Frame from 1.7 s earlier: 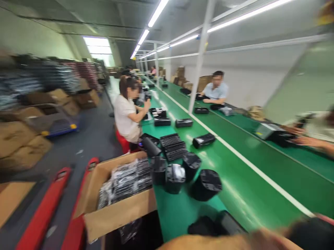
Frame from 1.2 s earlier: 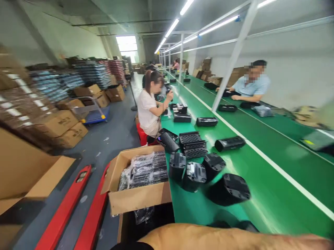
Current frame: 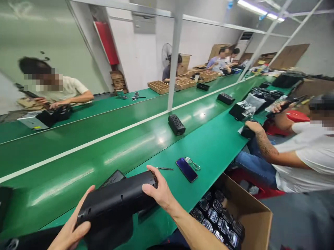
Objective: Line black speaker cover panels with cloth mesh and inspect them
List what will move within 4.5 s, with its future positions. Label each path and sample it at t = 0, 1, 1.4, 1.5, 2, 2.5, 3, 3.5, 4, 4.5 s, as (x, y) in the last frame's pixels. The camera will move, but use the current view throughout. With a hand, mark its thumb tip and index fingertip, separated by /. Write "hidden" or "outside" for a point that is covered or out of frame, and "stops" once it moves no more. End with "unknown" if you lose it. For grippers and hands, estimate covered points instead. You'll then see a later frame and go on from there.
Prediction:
black cover panel lined with mesh: hidden (145, 195) (141, 143) (146, 139) (150, 138) stops
black speaker body: (117, 199) (147, 198) (143, 146) (147, 140) (151, 139) stops
black cloth mesh sheet: hidden hidden (117, 224) (117, 224) (114, 225) (104, 240) (141, 218) (151, 203) (151, 202) (145, 206)

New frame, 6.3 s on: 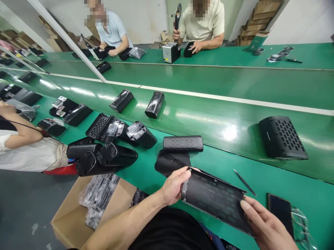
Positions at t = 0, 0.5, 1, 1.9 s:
black perforated cover panel: (215, 199) (210, 195) (208, 196) (207, 198)
black cloth mesh sheet: (215, 200) (210, 196) (208, 196) (207, 199)
right hand: (245, 201)/(242, 197) (232, 199)/(235, 198) (230, 193)/(232, 200) (218, 187)/(221, 186)

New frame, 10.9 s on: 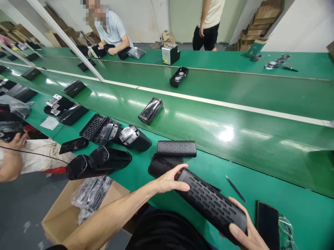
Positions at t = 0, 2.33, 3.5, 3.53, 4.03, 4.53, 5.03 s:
black perforated cover panel: (211, 203) (240, 140) stops
black speaker body: (210, 206) (239, 142) stops
black perforated cover panel: (213, 187) (213, 187) (213, 187) (213, 187) (213, 187) (201, 191) (201, 194)
black cloth mesh sheet: (164, 166) (168, 171) (168, 178) (168, 179) (181, 190) (199, 193) (200, 195)
left hand: (188, 191)/(188, 167) (165, 178)/(163, 178) (155, 174)/(158, 171) (154, 174)/(160, 173) (170, 180)/(168, 182) (189, 182)/(189, 181) (190, 177)/(190, 177)

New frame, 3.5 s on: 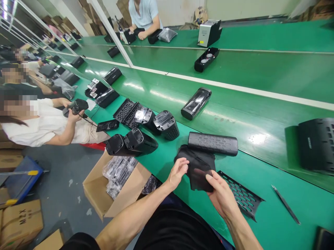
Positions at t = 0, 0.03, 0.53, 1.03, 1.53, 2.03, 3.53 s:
black perforated cover panel: (240, 195) (240, 195) (240, 195) (236, 194) (234, 197) (249, 209) (247, 211)
black cloth mesh sheet: (201, 172) (201, 172) (214, 187) (236, 195) (235, 198) (252, 211) (250, 214)
left hand: (186, 165)/(188, 162) (186, 164)/(190, 164) (205, 174)/(201, 176) (224, 182)/(223, 180) (224, 176)/(223, 176) (233, 184)/(227, 176) (226, 185)/(230, 173)
right hand: (206, 174)/(201, 170) (209, 174)/(203, 171) (229, 190)/(226, 191) unknown

